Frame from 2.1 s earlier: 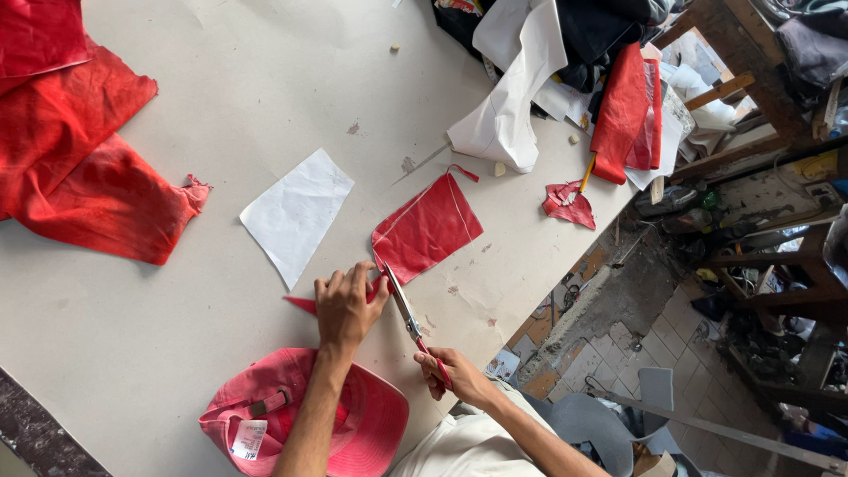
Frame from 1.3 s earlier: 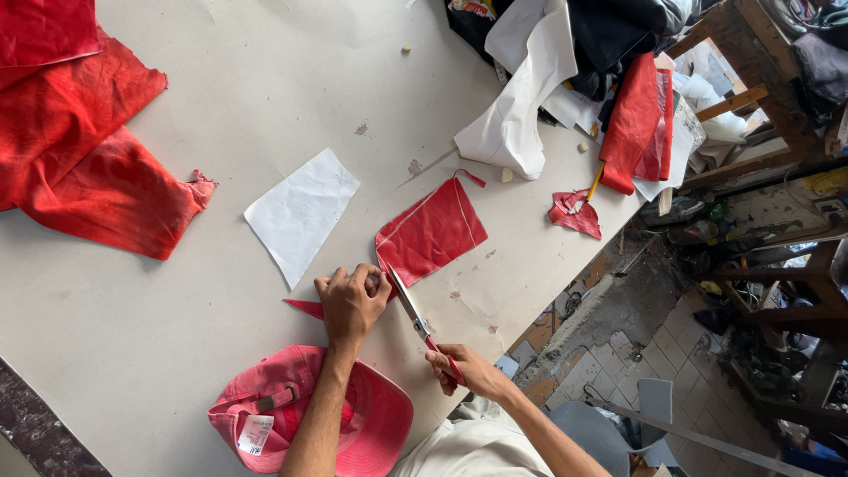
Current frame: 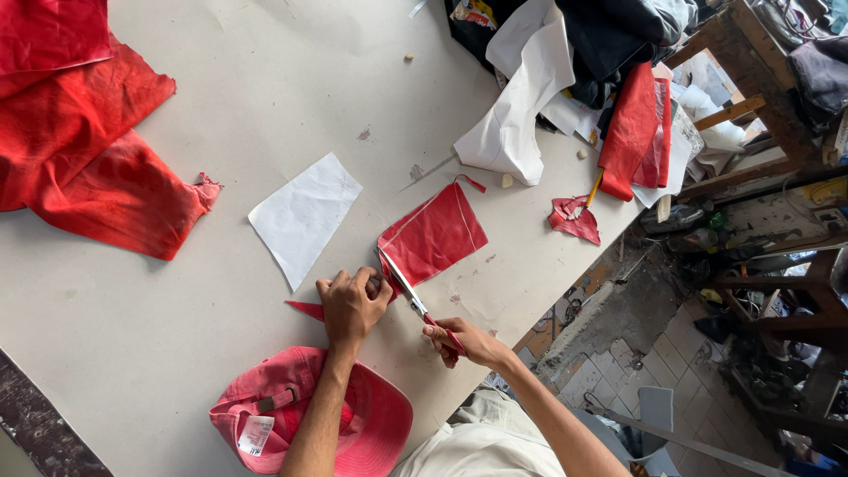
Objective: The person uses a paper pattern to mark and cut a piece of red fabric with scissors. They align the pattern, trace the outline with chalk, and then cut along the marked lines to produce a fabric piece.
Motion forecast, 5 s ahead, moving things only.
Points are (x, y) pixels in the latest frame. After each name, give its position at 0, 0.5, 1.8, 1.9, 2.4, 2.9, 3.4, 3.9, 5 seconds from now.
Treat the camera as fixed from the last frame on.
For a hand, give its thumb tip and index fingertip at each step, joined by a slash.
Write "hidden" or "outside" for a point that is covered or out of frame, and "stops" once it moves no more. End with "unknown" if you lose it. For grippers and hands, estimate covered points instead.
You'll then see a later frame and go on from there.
red-handled scissors: (419, 307) (441, 328) (483, 297) (482, 295) (479, 293) (479, 288) (478, 281) (473, 271) (468, 251)
curled red fabric offcut: (321, 310) (351, 291) (342, 294) stops
left hand: (385, 280)/(377, 282) (345, 265)/(339, 266) (460, 260)/(454, 253) (462, 260)/(455, 254) (463, 261)/(454, 253) (460, 258)/(455, 254) stops
right hand: (426, 326)/(437, 345) (455, 346)/(473, 366) (490, 315)/(488, 338) (486, 313)/(486, 335) (483, 310)/(485, 334) (482, 302)/(484, 330) (479, 296)/(484, 323) (472, 288)/(478, 313) (469, 263)/(470, 292)

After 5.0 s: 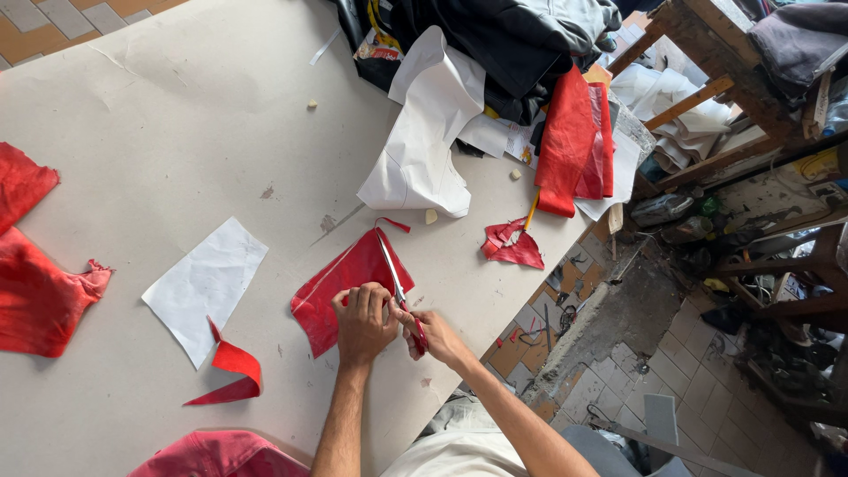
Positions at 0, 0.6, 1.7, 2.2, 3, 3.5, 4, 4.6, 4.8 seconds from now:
red-handled scissors: (400, 295) (397, 292) (428, 329) (445, 341) (443, 378) (444, 380) (428, 364) stops
chalk-marked red fabric panel: (350, 286) (351, 288) (333, 271) (331, 324) stops
left hand: (392, 300)/(386, 297) (388, 300)/(382, 297) (332, 337)/(330, 334) (367, 367)/(359, 356) (393, 349)/(384, 343) stops
right hand: (399, 309)/(409, 337) (397, 303)/(405, 333) (439, 343)/(458, 360) (459, 358)/(477, 373) (462, 399)/(475, 410) (461, 398)/(472, 414) (442, 386)/(457, 399) stops

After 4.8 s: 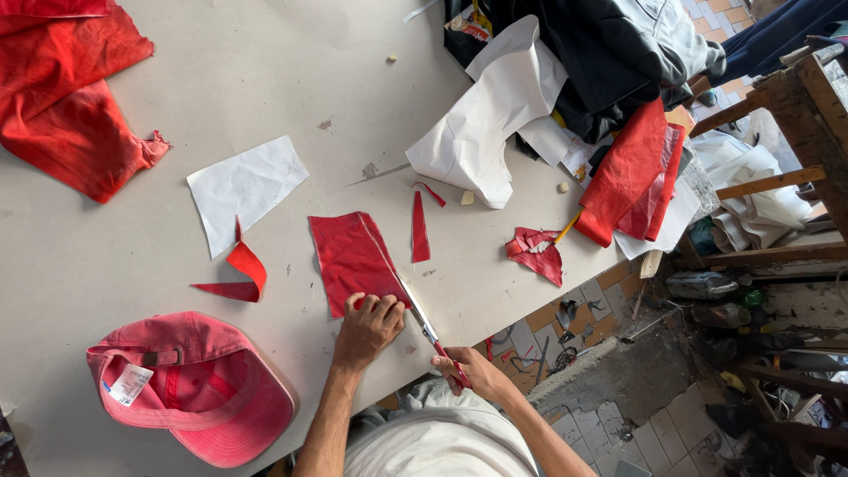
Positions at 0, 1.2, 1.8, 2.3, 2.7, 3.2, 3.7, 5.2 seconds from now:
red-handled scissors: (431, 334) (424, 323) (421, 324) (417, 316) (411, 301) (410, 300) (410, 298) (399, 281)
right hand: (434, 357)/(446, 378) (426, 346)/(435, 365) (424, 347)/(436, 370) (417, 334)/(429, 356) (412, 319)/(416, 340) (407, 321)/(420, 339) (407, 323)/(421, 339) (401, 296)/(406, 318)

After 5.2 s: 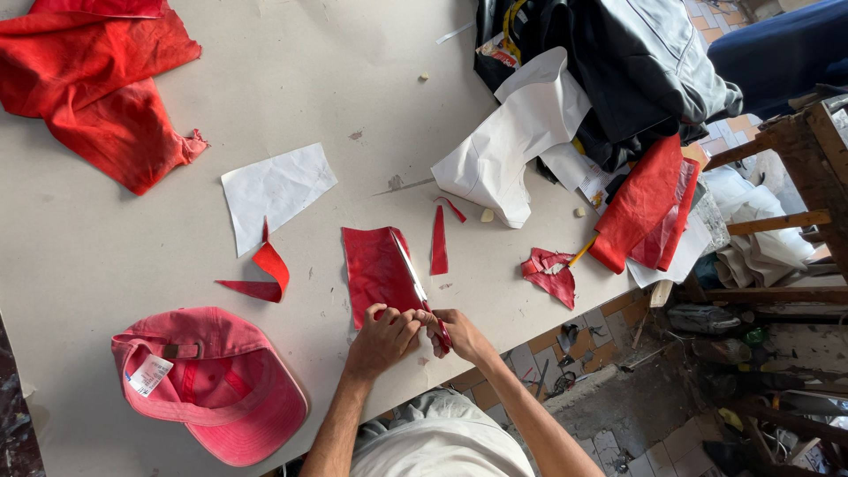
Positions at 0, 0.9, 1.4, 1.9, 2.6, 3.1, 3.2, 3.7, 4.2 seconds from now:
red-handled scissors: (421, 295) (430, 281) (466, 274) (447, 246) stops
chalk-marked red fabric panel: (379, 273) (365, 258) (310, 212) (340, 250) (376, 231) (468, 260) (471, 288) (406, 264) (336, 278)
large red fabric sheet: (101, 85) (101, 85) (101, 85) (101, 85) (101, 85) (70, 28) (98, 1) outside outside
curled red fabric offcut: (269, 270) (269, 270) (269, 270) (269, 270) (162, 261) (48, 225) stops
left hand: (419, 331)/(413, 323) (364, 295)/(359, 288) (361, 261)/(358, 248) (207, 221)/(187, 206) (143, 257)/(134, 233) (90, 88)/(84, 91) outside unknown
right hand: (420, 310)/(422, 332) (419, 298)/(434, 318) (435, 294)/(433, 281) (383, 313)/(390, 289) (420, 240)/(421, 240) (502, 233)/(489, 232) (490, 238)/(478, 237) (352, 292)/(350, 208) (286, 237)/(324, 182)

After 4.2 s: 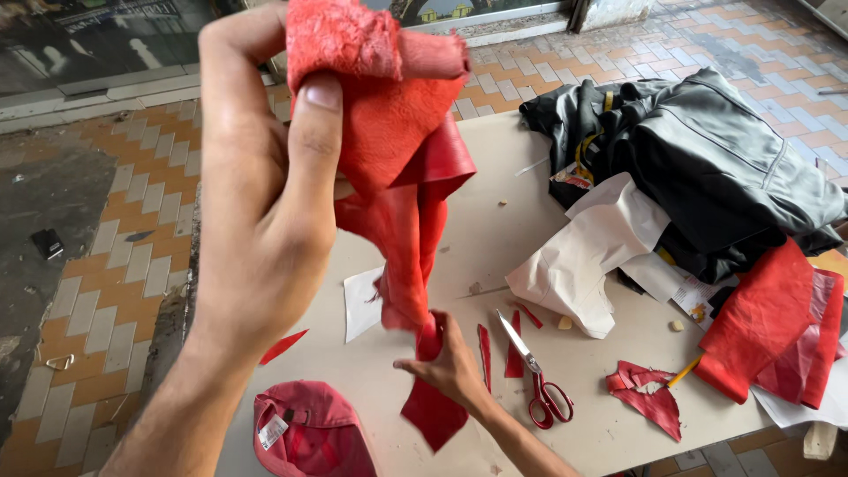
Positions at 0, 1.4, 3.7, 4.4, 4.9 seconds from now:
red-handled scissors: (534, 367) (534, 367) (534, 367) (562, 356) (580, 333)
chalk-marked red fabric panel: (435, 401) (399, 355) (536, 437) (570, 423) (606, 397)
large red fabric sheet: (398, 166) (286, 166) (335, 399) stops
left hand: (312, 90)/(314, 56) outside (233, 453)/(223, 448) (513, 412)/(500, 366) (436, 435)/(420, 398)
right hand: (395, 363)/(429, 316) (395, 281)/(390, 273) (523, 417)/(518, 391) (568, 379)/(591, 372) (581, 348)/(599, 348)

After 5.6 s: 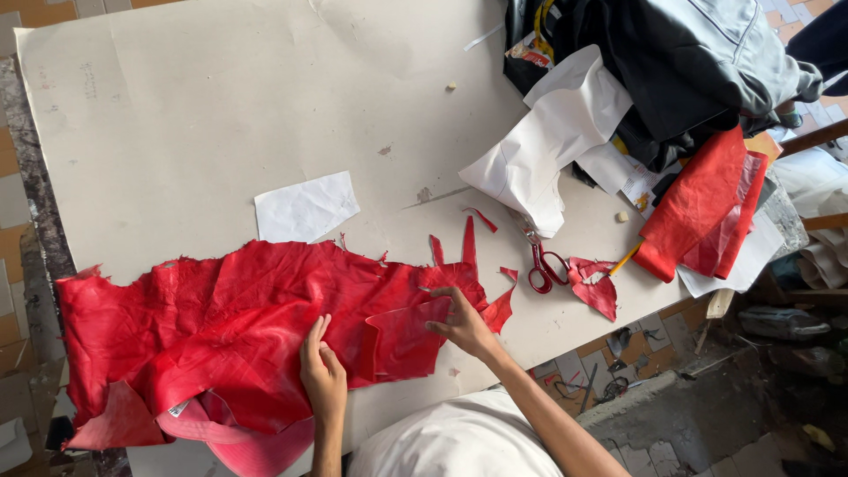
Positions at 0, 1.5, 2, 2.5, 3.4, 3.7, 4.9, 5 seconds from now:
chalk-marked red fabric panel: (404, 339) (397, 341) (381, 343) (383, 338) (384, 335) (385, 334) (367, 321) (370, 321)
triangular red fabric offcut: (469, 241) (469, 241) (469, 241) (469, 241) (470, 197) (425, 220) (579, 412) (569, 442)
long thin red fabric strip: (436, 250) (436, 250) (436, 250) (436, 250) (436, 250) (426, 243) (570, 421) (555, 446)
left hand: (328, 339)/(323, 316) (370, 341)/(373, 319) (374, 352)/(375, 323) (390, 352)/(394, 319) (404, 345)/(404, 311) (404, 344)/(404, 311) (395, 335)/(395, 303) (396, 335)/(397, 302)
right hand: (426, 323)/(433, 296) (428, 373)/(412, 346) (428, 371)/(406, 353) (463, 291)/(484, 265) (434, 254)/(469, 214) (425, 256)/(425, 238) (571, 418)/(581, 393) (551, 389)/(564, 371)

